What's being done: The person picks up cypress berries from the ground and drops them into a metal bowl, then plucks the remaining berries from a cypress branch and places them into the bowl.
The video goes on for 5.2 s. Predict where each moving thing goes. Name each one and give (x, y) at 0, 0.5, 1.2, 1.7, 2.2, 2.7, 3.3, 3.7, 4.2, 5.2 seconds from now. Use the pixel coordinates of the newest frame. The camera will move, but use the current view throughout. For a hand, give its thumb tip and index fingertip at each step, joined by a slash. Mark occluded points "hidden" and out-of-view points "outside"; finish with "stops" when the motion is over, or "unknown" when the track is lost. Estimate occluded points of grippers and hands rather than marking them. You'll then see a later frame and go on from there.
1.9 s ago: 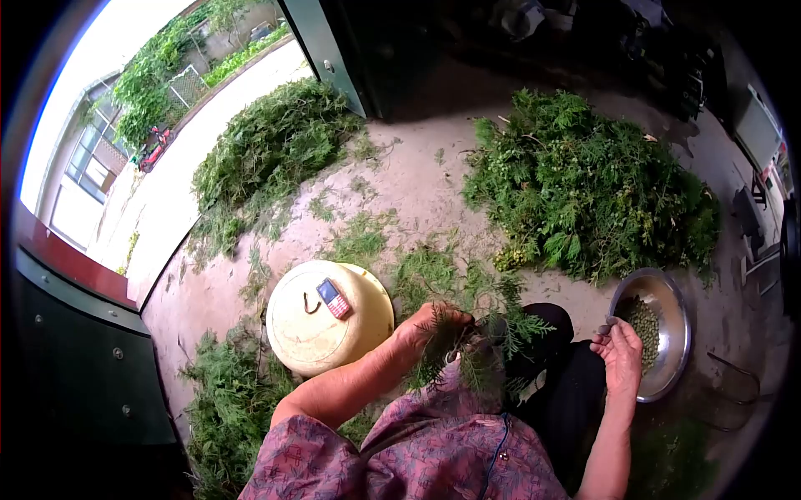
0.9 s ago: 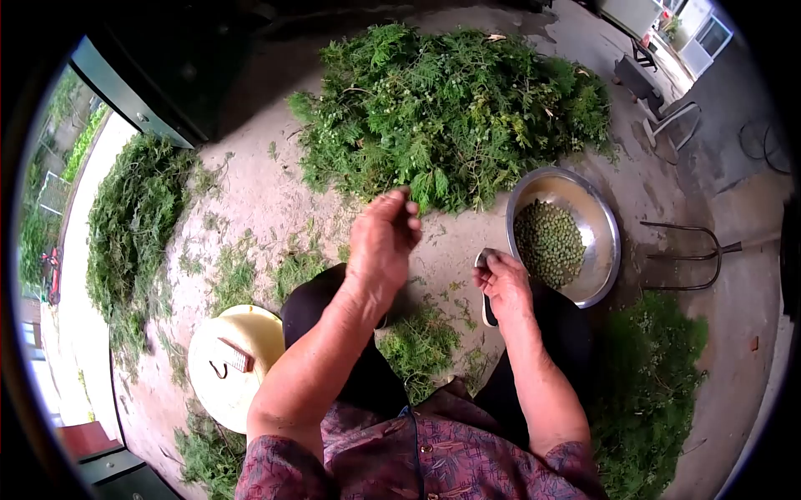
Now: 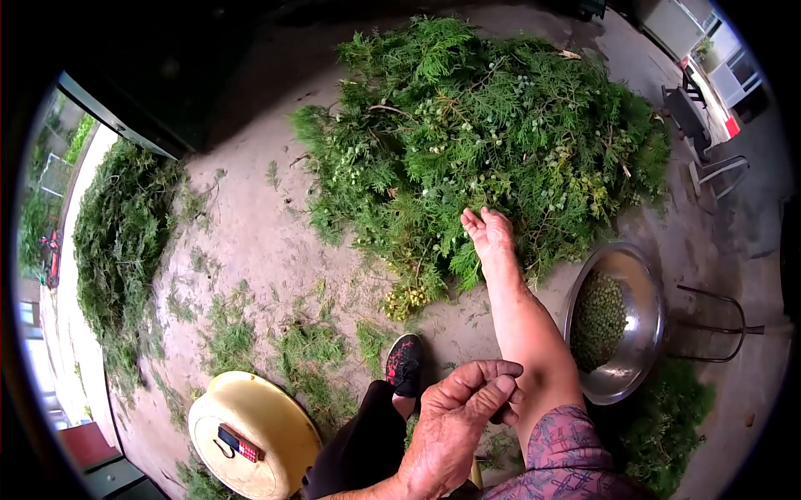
leafy cypress branch with berries: (461, 231) (483, 242) (475, 280) (498, 264) (530, 290) (548, 275) (561, 282) (549, 287) (568, 295) (593, 311)
left hand: (507, 378)/(517, 372) (472, 344)/(481, 331) (575, 394)/(582, 388) (511, 332)/(512, 322) (548, 361)/(515, 313) (563, 359)/(553, 323) (574, 355)/(546, 309) (571, 344)/(547, 307) (574, 348)/(553, 318) (608, 379)/(608, 317)
right hand: (484, 206)/(486, 206) (498, 264)/(496, 262) (505, 268)/(507, 268) (568, 319)/(565, 295) (560, 422)/(585, 400) (596, 383)/(635, 339) (597, 378)/(625, 353) (601, 372)/(619, 333) (604, 395)/(621, 381) (630, 370)/(641, 347)

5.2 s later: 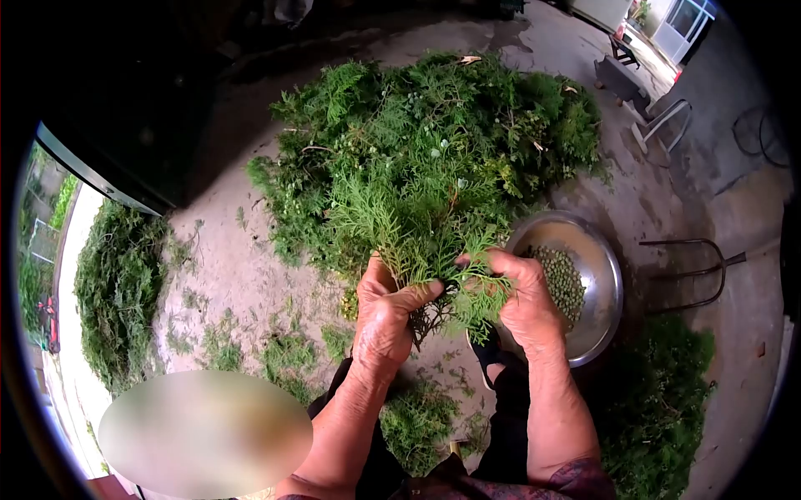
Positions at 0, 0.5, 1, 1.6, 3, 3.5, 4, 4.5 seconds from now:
leafy cypress branch with berries: (419, 244) (428, 241) (427, 235) (402, 231) (436, 238) stops
left hand: (439, 291)/(418, 241) (443, 290)/(418, 240) (439, 288)/(412, 241) (394, 258)/(407, 263) (434, 281)/(430, 288) (443, 277)/(434, 288) (426, 281)/(438, 299) (439, 282)/(443, 281)
right hand: (479, 289)/(463, 259) (486, 277)/(480, 243) (476, 273)/(474, 257) (511, 241)/(505, 234) (472, 265)/(461, 240) (466, 273)/(471, 256) (505, 264)/(497, 252) (460, 286)/(455, 258)

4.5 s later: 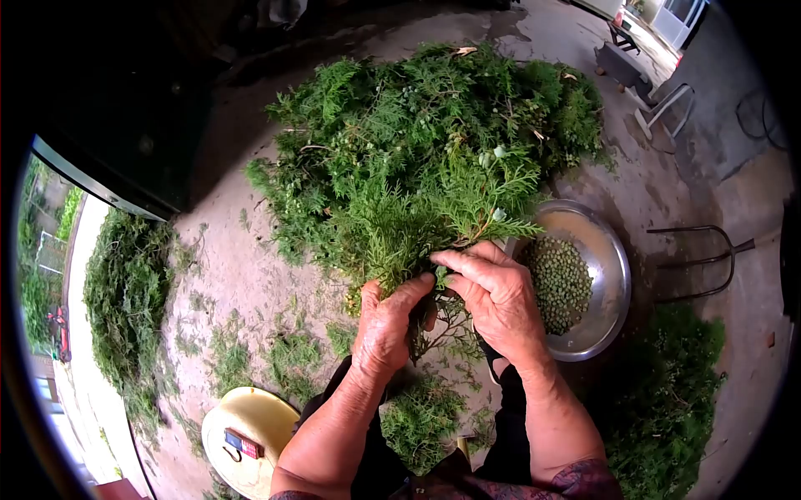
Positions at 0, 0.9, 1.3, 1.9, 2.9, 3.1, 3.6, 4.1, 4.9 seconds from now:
leafy cypress branch with berries: (425, 231) (383, 220) (382, 219) (397, 219) (436, 232) (441, 233) (447, 238) (442, 228) (418, 245)
handful of green cypress berries: hidden hidden hidden hidden hidden (513, 244) (597, 227) hidden hidden
left hand: (428, 276)/(432, 276) (366, 251)/(388, 252) (364, 246)/(393, 252) (376, 251)/(401, 262) (435, 270)/(441, 284) (443, 277)/(449, 282) (443, 284)/(448, 288) (427, 275)/(448, 258) (387, 243)/(409, 246)
right hand: (449, 280)/(442, 251) (605, 260)/(598, 250) (470, 264)/(460, 283) (463, 271)/(452, 257) (506, 254)/(512, 231) (510, 251)/(505, 240) (613, 229)/(593, 233) (444, 291)/(470, 255) (485, 323)/(462, 295)

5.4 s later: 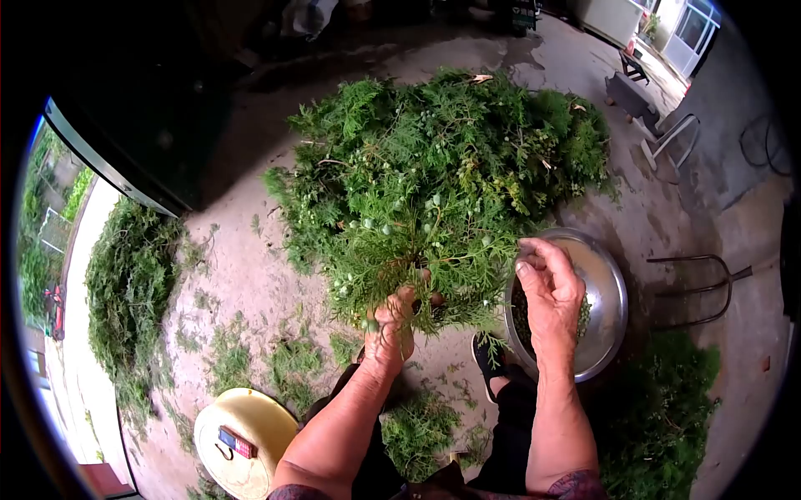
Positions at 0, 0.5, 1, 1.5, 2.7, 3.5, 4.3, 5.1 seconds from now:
leafy cypress branch with berries: (413, 262) (409, 261) (421, 260) (425, 271) (428, 280) (427, 277) (422, 292) (414, 283)
handful of green cypress berries: hidden hidden hidden (515, 258) hidden (531, 266) (542, 284) (530, 273)
left hand: (412, 303)/(424, 282) (425, 285)/(421, 275) (441, 284)/(444, 284) (425, 267)/(421, 274) (438, 278)/(432, 296) (426, 285)/(415, 315) (436, 292)/(425, 291) (417, 276)/(409, 318)
right hand: (516, 271)/(520, 242) (476, 309)/(455, 288) (457, 300)/(454, 293) (524, 261)/(504, 256) (501, 261)/(496, 260) (549, 255)/(544, 250) (552, 263)/(542, 260) (545, 245)/(529, 247)

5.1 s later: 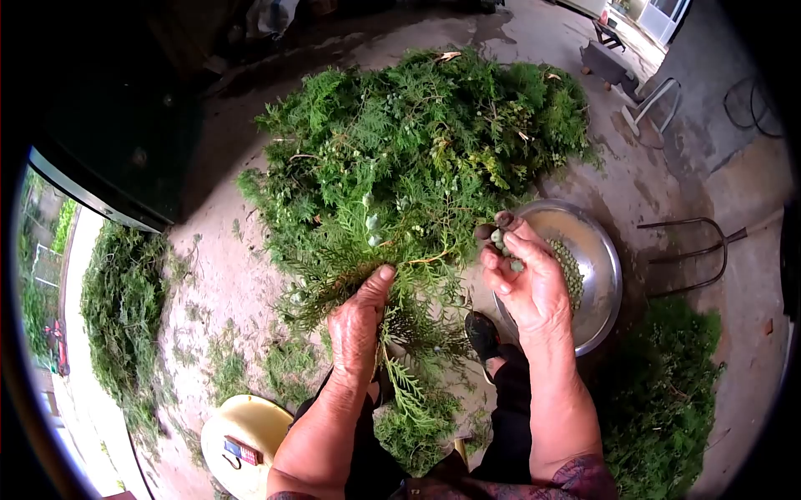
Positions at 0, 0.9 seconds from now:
right hand: (518, 217)/(502, 221) (497, 236)/(492, 239)

